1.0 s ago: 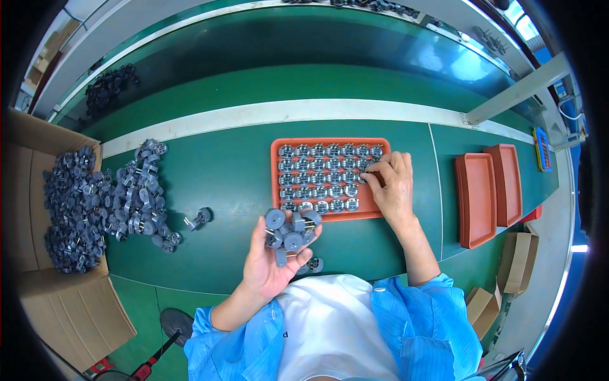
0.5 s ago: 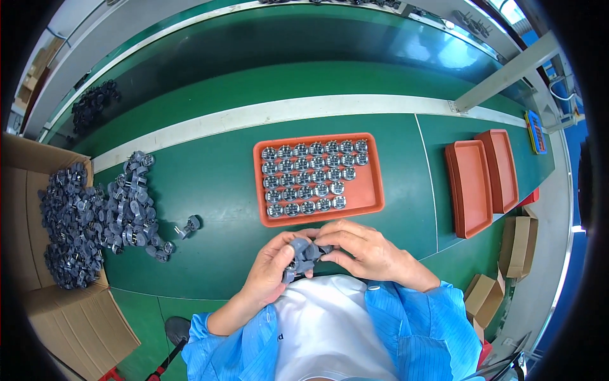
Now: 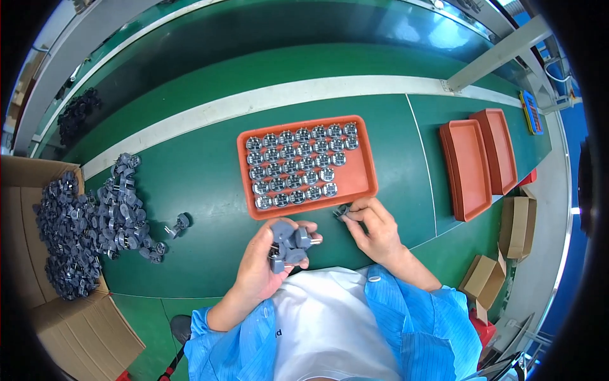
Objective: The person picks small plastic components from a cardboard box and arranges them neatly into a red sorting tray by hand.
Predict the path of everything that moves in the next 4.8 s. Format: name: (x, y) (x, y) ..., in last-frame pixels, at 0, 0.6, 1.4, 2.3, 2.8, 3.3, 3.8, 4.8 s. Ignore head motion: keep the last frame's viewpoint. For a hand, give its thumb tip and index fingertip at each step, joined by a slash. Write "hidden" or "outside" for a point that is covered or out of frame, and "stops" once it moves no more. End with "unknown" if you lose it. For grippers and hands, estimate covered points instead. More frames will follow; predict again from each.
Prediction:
bunch of gray plastic components: (289, 246) (280, 238) (269, 238) (307, 251) (284, 247) (272, 235) (281, 227) (302, 243)
round gray plastic component: (342, 211) (342, 207) (357, 183) (340, 171) stops
round gray plastic component: hidden hidden hidden (321, 241) (330, 223) (326, 238) (347, 187) (343, 186)
left hand: (265, 229)/(297, 227) (246, 225)/(280, 219) (234, 225)/(268, 217) (313, 245)/(323, 236) (265, 238)/(293, 229) (241, 220)/(274, 212) (256, 225)/(283, 199) (318, 254)/(316, 230)
right hand: (343, 220)/(351, 212) (341, 222)/(352, 209) (365, 181)/(367, 177) (321, 245)/(312, 234) (336, 241)/(334, 232) (330, 241)/(331, 234) (353, 184)/(356, 181) (326, 244)/(321, 233)

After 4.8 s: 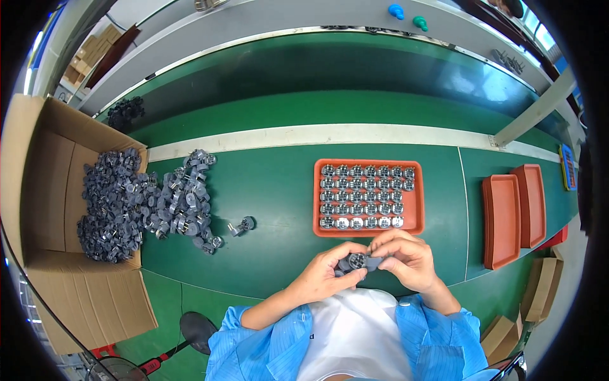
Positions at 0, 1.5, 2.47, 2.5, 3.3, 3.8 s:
bunch of gray plastic components: (352, 264) (350, 246) (337, 254) (337, 254) (357, 257) (338, 254)
round gray plastic component: (374, 263) hidden (408, 196) stops
round gray plastic component: hidden (371, 240) (382, 259) (382, 262) (409, 207) (409, 207)
left hand: (364, 275)/(367, 254) (347, 248)/(346, 235) (339, 257)/(337, 246) (339, 257)/(338, 246) (364, 265)/(363, 243) (351, 262)/(342, 248)
right hand: (374, 267)/(373, 256) (396, 216)/(400, 204) (385, 267)/(388, 259) (385, 265)/(388, 258) (378, 248)/(384, 231) (354, 260)/(360, 255)

